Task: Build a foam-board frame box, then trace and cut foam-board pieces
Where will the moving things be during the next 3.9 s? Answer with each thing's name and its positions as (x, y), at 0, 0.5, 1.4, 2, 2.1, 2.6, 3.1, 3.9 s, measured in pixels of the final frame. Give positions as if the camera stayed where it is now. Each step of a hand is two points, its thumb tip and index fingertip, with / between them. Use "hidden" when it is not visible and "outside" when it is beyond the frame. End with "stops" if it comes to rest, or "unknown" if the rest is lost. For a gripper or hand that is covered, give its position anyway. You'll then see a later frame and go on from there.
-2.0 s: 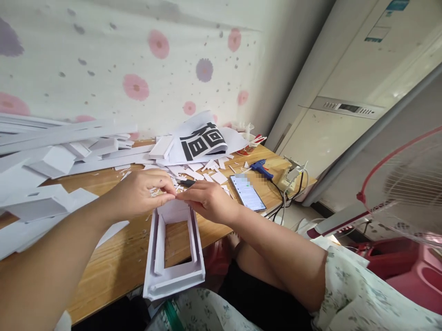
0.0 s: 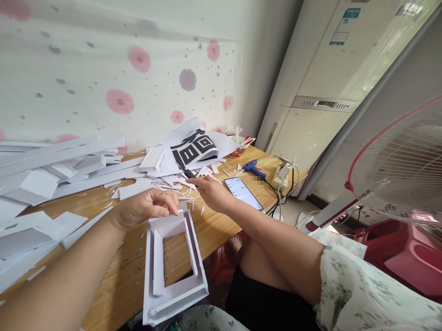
black utility knife: (191, 176) (281, 156) (214, 267) (202, 253) (205, 248) (205, 244) (194, 252) (187, 254)
right hand: (200, 187)/(186, 180) (259, 152)/(265, 140) (162, 275)/(169, 258) (172, 260)/(160, 255) (177, 267)/(162, 261) (164, 273)/(171, 252) (158, 256)/(162, 244) (153, 255)/(157, 245)

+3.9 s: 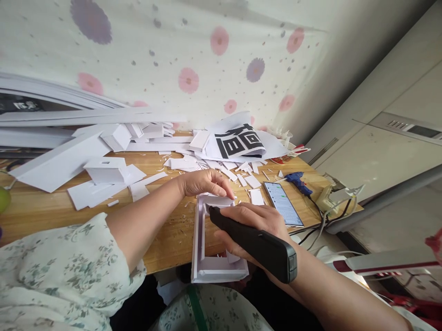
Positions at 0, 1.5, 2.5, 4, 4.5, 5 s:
small white foam-board piece: (218, 202) (223, 194) (236, 157) (223, 179) (221, 173) (221, 173)
black utility knife: (252, 241) (241, 220) (312, 179) (272, 203) (247, 184) (244, 182)
left hand: (228, 198)/(232, 197) (227, 192)/(233, 187) (250, 165)/(239, 172) (235, 176)/(225, 174) (229, 173)/(219, 182) (227, 171)/(215, 184)
right hand: (219, 229)/(223, 221) (248, 203)/(239, 187) (287, 173)/(285, 168) (263, 204)/(266, 170) (247, 196)/(241, 171) (247, 195)/(242, 168)

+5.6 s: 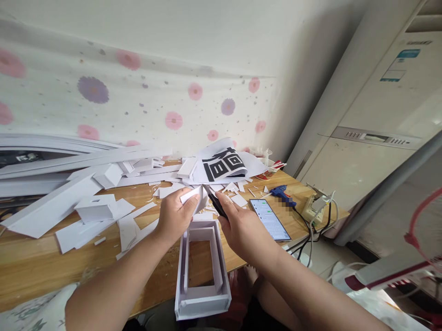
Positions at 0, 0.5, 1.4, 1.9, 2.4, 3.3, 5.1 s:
small white foam-board piece: (193, 198) (190, 195) (190, 193) (199, 208) (196, 210) (196, 213) hidden
black utility knife: (217, 203) (216, 209) (220, 202) hidden hidden hidden (229, 215)
left hand: (198, 195)/(194, 207) (194, 192)/(191, 204) (198, 189)/(195, 191) (207, 200)/(204, 205) (207, 202)/(200, 207) (205, 202)/(201, 209) unknown
right hand: (224, 218)/(215, 193) (226, 224)/(214, 198) (221, 205)/(218, 192) (210, 206)/(212, 210) (210, 208)/(208, 207) (207, 210)/(210, 214) (282, 224)/(270, 223)

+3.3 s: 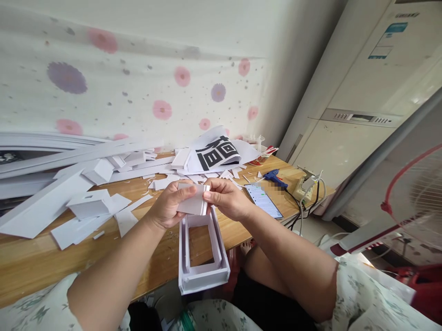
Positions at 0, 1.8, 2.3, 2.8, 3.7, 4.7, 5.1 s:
small white foam-board piece: (192, 199) hidden hidden (193, 197) (206, 251) (204, 264) (208, 263)
right hand: (202, 194)/(206, 198) (274, 205)/(263, 205) (285, 219)/(279, 223) stops

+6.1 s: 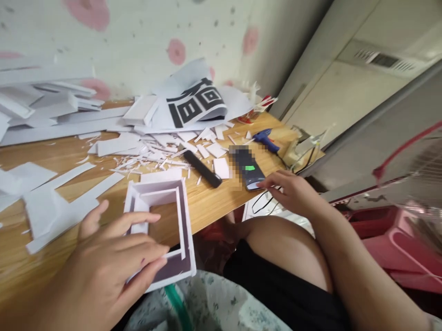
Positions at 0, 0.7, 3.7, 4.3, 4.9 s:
small white foam-board piece: (166, 262) (167, 260) (125, 142) (134, 150) (122, 155)
blue hot glue gun: (264, 139) (264, 139) (262, 136) (280, 115) (250, 142)
left hand: (157, 253)/(164, 261) (158, 253)/(167, 256) (105, 132)/(96, 128) (122, 152)/(123, 155) (102, 152)/(119, 158)
right hand: (271, 186)/(266, 189) (273, 187)/(268, 191) (260, 141)/(263, 137) (282, 129)/(279, 120) (214, 172)/(217, 164)

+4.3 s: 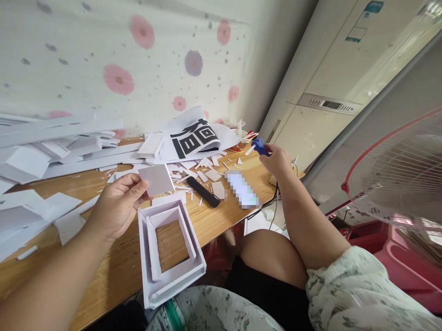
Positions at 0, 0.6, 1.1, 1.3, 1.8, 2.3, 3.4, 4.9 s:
small white foam-board piece: (157, 180) (152, 184) (153, 188) (154, 188) (153, 187) (149, 183) (148, 183) (152, 215)
blue hot glue gun: (260, 147) (234, 172) (214, 186) (215, 185) (214, 188) (212, 192) hidden (217, 198)
left hand: (152, 182)/(147, 184) (144, 183)/(146, 186) (144, 184)/(150, 189) (144, 185)/(149, 191) (143, 185)/(148, 191) (140, 182)/(143, 187) (138, 183)/(142, 186) (148, 200)/(155, 203)
right hand: (262, 158)/(259, 151) (214, 192)/(215, 187) (199, 204)/(206, 204) (198, 202)/(207, 201) (200, 205)/(211, 203) (201, 209)/(211, 205) unknown

